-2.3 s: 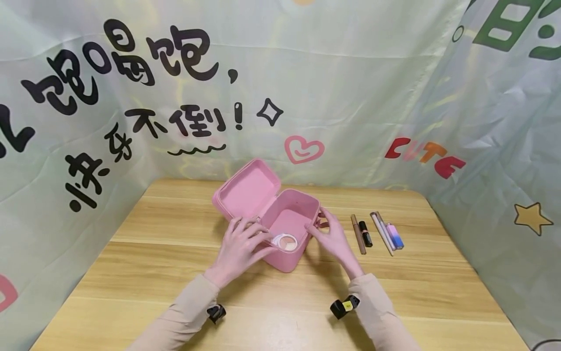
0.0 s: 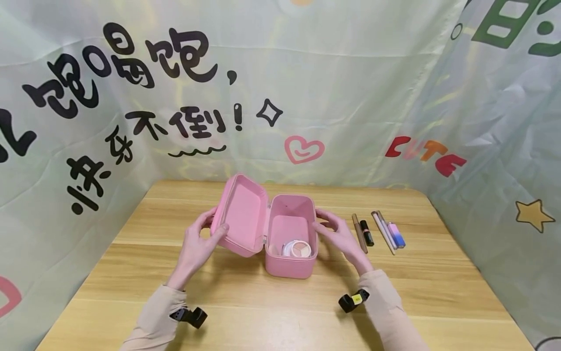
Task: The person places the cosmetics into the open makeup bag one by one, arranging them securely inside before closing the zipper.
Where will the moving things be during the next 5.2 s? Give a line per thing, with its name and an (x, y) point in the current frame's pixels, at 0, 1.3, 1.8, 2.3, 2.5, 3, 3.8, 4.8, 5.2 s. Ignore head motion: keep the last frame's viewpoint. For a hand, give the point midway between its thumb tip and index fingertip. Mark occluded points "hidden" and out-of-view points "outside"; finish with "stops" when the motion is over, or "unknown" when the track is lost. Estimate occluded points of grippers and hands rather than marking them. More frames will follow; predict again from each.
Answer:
right hand: (320, 218) (344, 214) (364, 210) (373, 211) (374, 214) (361, 234) (366, 239) (364, 238) (361, 235)

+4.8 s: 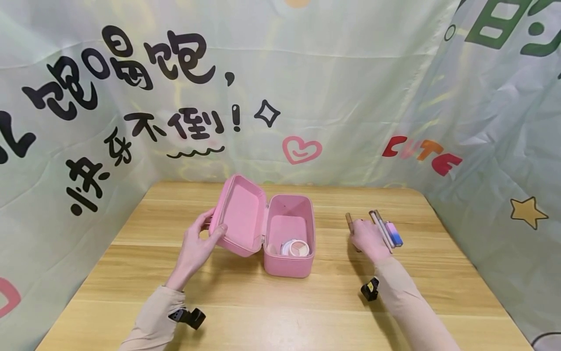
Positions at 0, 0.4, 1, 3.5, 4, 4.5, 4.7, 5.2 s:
brown cosmetic pencil: (352, 230) (350, 229) (344, 222) hidden (276, 234) stops
right hand: (362, 237) (359, 234) (351, 231) unknown

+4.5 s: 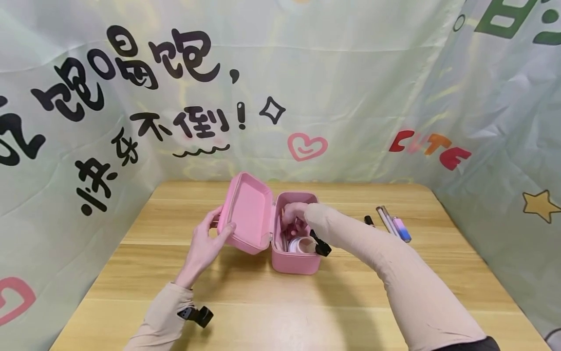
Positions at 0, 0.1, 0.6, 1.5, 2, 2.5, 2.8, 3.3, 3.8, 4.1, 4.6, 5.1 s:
right hand: (292, 226) (292, 227) (292, 227) (322, 208) (386, 224) (395, 232) stops

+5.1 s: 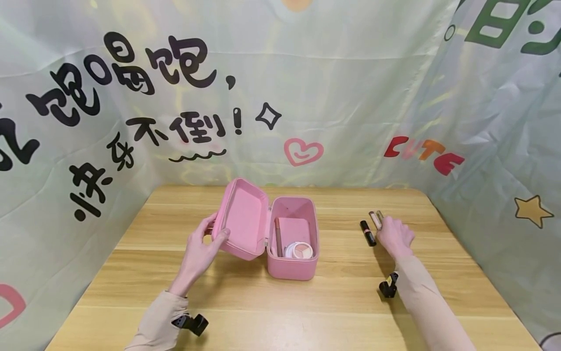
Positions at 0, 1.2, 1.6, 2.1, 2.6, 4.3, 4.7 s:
pale pink makeup pen with dark tip: (378, 226) (367, 218) (359, 213) (337, 204) (317, 204) (286, 229) (285, 232)
right hand: (391, 235) (370, 218) (363, 212) (341, 205) (321, 205) (288, 227) unknown

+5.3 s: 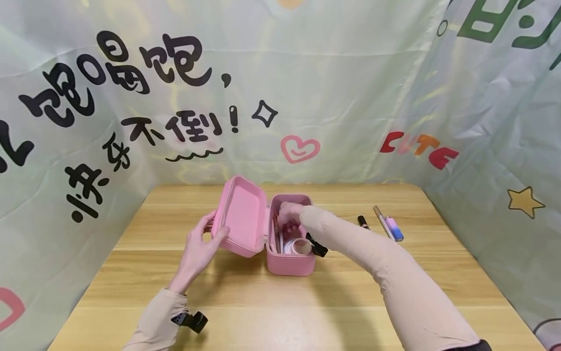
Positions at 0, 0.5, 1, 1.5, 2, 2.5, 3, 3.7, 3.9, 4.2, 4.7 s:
right hand: (286, 227) (288, 230) (293, 230) (288, 227) (309, 217) (345, 219) (368, 221) (383, 225) (384, 227) (389, 233) (388, 227)

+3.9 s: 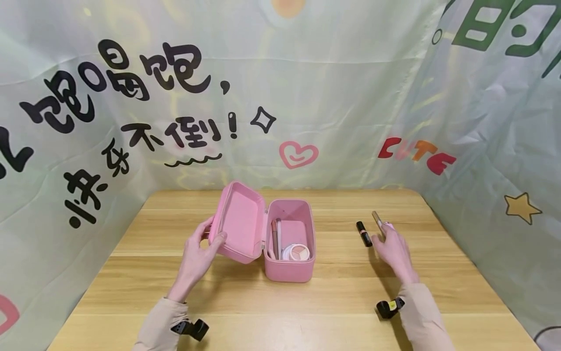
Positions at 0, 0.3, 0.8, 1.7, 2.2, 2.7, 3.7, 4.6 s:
slim makeup pen with metallic gold cap: (381, 226) (381, 226) (379, 224) (377, 221) (379, 220) (379, 221) (375, 225) (366, 223)
right hand: (383, 233) (387, 238) (386, 233) (389, 234) (390, 233) (390, 234) (383, 234) (371, 221)

